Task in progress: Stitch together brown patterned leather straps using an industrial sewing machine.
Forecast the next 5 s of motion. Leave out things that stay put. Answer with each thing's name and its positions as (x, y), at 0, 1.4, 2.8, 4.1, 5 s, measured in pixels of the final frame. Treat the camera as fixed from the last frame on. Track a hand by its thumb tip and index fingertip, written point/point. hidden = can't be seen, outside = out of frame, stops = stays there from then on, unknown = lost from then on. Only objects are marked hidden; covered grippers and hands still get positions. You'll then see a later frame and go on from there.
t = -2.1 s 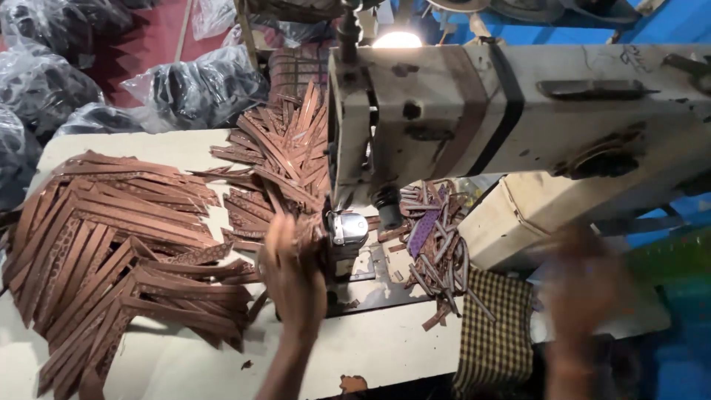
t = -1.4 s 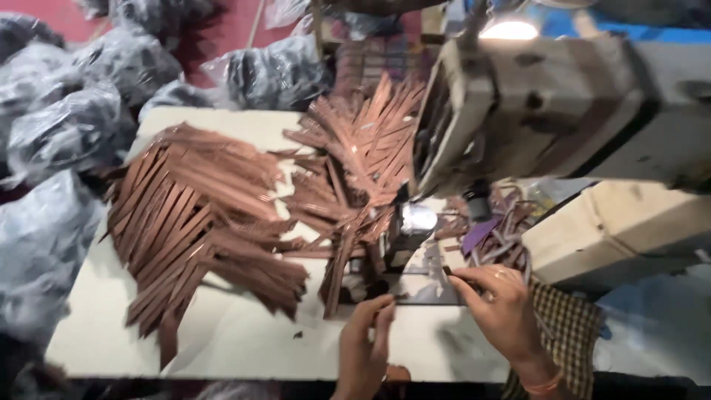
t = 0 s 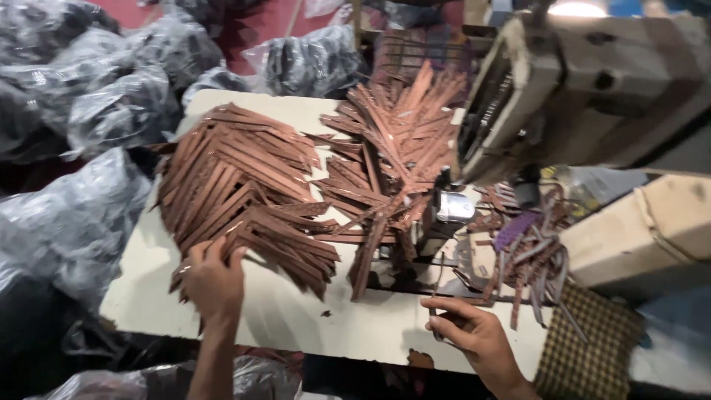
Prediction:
brown V-shaped leather strap: (222, 247) (428, 279) (452, 318) stops
thin brown leather strip: (435, 294) (424, 290) (450, 297) (455, 296) (453, 291)
left hand: (242, 249)/(224, 242) (420, 281)/(425, 273) (444, 336)/(451, 299) (438, 314)/(442, 323) (447, 319)/(445, 323)
right hand: (436, 324)/(426, 305) (437, 340)/(430, 330) (456, 300)/(451, 292) (461, 279)/(467, 260) (457, 268)/(466, 251)

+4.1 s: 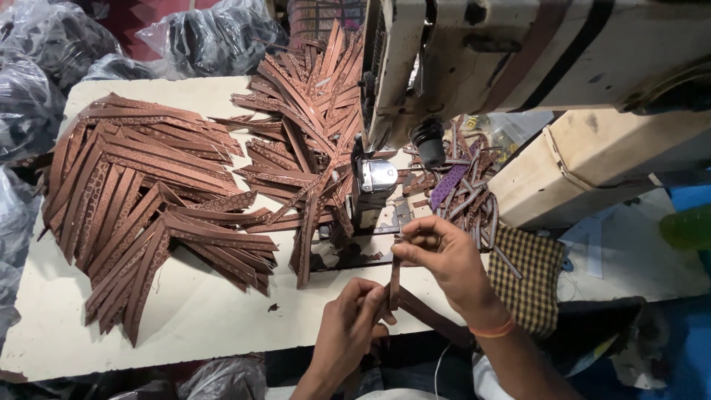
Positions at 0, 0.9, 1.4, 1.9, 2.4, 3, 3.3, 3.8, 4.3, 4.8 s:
brown V-shaped leather strap: (398, 298) (397, 294) (382, 271) (367, 209) (359, 199) (361, 199) (360, 199) (359, 198) (359, 199) (351, 191)
thin brown leather strip: (396, 272) (393, 268) (379, 266) (370, 200) (363, 212) (366, 214) (365, 214) (365, 212) (364, 213) hidden
left hand: (381, 292)/(387, 300) (390, 296)/(390, 300) (377, 272)/(374, 266) (370, 219)/(351, 199) (367, 198)/(356, 191) (363, 194)/(356, 191) (365, 194)/(356, 192) (362, 193)/(353, 191) (361, 198)/(353, 192) (356, 196)/(361, 188)
right hand: (398, 255)/(401, 234) (394, 244)/(400, 225) (394, 279)/(388, 272) (379, 243)/(375, 199) (376, 223)/(363, 185) (373, 218)/(361, 184) (378, 217)/(361, 180) (377, 223)/(360, 185) (372, 221)/(359, 187) (367, 193)/(365, 188)

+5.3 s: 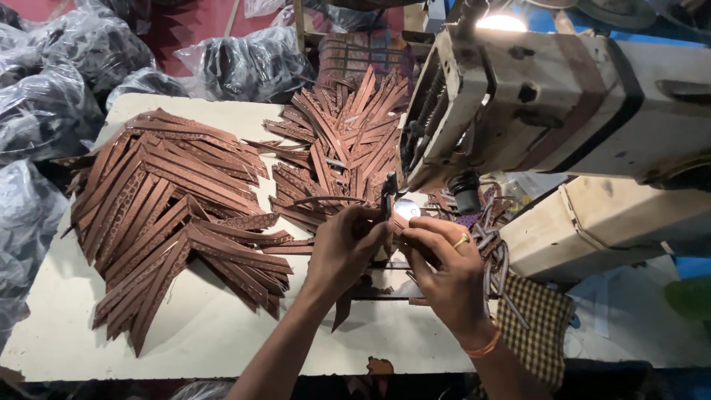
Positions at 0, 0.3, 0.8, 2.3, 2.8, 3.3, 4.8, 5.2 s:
brown V-shaped leather strap: (387, 220) (390, 209) (382, 209) (363, 211) (378, 201) (355, 187) (351, 226) (351, 226)
brown V-shaped leather strap: hidden hidden hidden hidden hidden hidden (177, 213) (402, 304)
thin brown leather strip: hidden hidden hidden hidden hidden hidden (420, 308) (398, 293)
left hand: (395, 230)/(385, 218) (396, 229)/(381, 201) (383, 235)/(375, 229) (385, 223)/(381, 207) (376, 202)/(381, 210) (357, 180)/(355, 180) (148, 224)/(160, 230) (397, 306)/(395, 303)
right hand: (400, 243)/(398, 235) (404, 223)/(396, 208) (396, 258)/(397, 222) (464, 221)/(454, 199) unknown

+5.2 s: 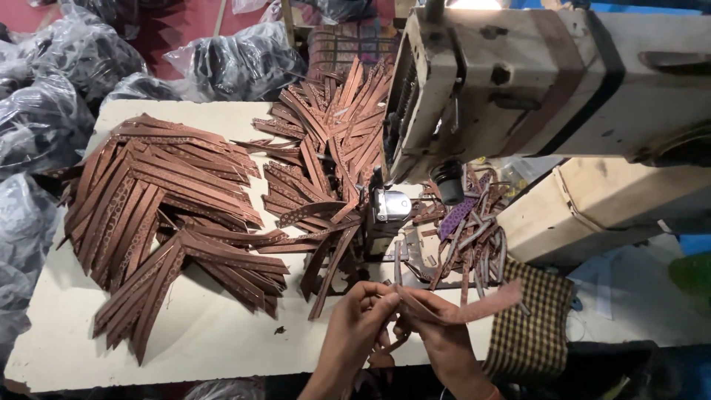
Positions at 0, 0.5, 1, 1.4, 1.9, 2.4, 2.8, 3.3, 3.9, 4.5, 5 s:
brown V-shaped leather strap: (402, 298) (400, 296) (397, 288) (394, 293) (402, 299) (404, 312) (406, 313) (402, 314) (390, 304) (380, 222) (376, 213)
thin brown leather strip: (398, 287) (392, 282) (398, 293) (389, 277) (403, 276) (400, 289) (402, 293) (397, 288) (387, 307) (378, 249) (375, 236)
left hand: (396, 300)/(395, 297) (392, 294)/(393, 284) (389, 287)/(388, 278) (388, 292)/(388, 278) (400, 303)/(402, 286) (399, 321)/(399, 293) (399, 321)/(398, 304) (400, 319)/(390, 316) (391, 300)/(381, 295) (384, 218)/(364, 211) (379, 210)/(368, 203)
right hand: (403, 315)/(393, 295) (400, 321)/(389, 296) (413, 334)/(401, 316) (397, 329)/(391, 314) (405, 296)/(407, 293) (405, 287)/(403, 279) (404, 285)/(403, 260) (400, 271)/(403, 246) (399, 313)/(394, 304) (383, 251)/(378, 202) (382, 232)/(380, 204)

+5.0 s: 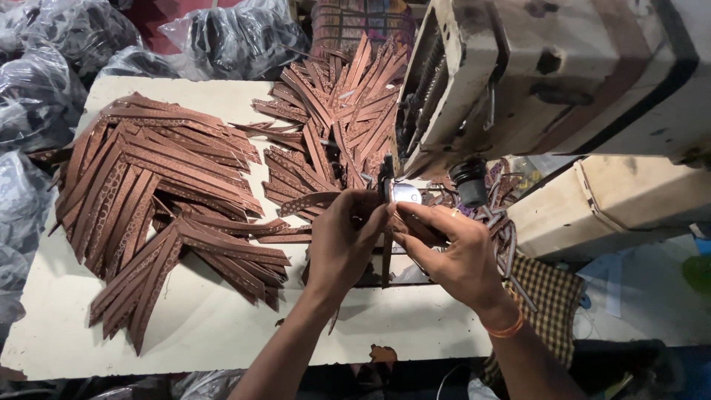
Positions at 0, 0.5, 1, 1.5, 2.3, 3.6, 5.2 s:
brown V-shaped leather strap: (389, 213) (386, 212) (388, 217) (383, 216) (385, 208) (374, 209) (358, 171)
left hand: (392, 210)/(379, 201) (389, 215)/(385, 205) (397, 220)/(387, 203) (393, 222)/(384, 189) (380, 193)/(374, 183) (400, 243)/(399, 211) (367, 170)/(359, 173)
right hand: (396, 235)/(396, 205) (401, 240)/(395, 219) (397, 244)/(388, 246) (405, 223)/(399, 213) (401, 252)/(399, 223) (421, 238)/(412, 200) outside

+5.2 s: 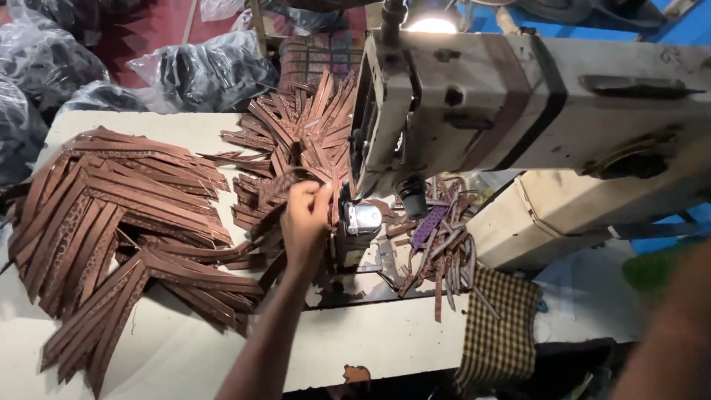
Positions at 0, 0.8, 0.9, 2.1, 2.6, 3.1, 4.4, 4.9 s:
brown V-shaped leather strap: (317, 191) (299, 214) stops
brown V-shaped leather strap: (144, 253) (132, 275) (111, 277) (362, 296) (364, 297) (362, 296) (359, 305) (369, 329)
thin brown leather strip: hidden (426, 277) (430, 263) (366, 317) (367, 316) (361, 324) (362, 323) (365, 304)
left hand: (327, 190)/(322, 194) (147, 287)/(128, 282) (126, 294)/(92, 285) (359, 298)/(360, 284) (363, 304)/(359, 277) (356, 297)/(358, 277) (348, 301)/(351, 285) (358, 333)/(369, 302)
right hand: outside/(691, 238) (431, 283)/(427, 276) (430, 272)/(430, 262) (369, 325)/(362, 305) (369, 332)/(364, 308) (370, 348)/(359, 337) (369, 340)/(377, 329) (370, 319)/(357, 303)

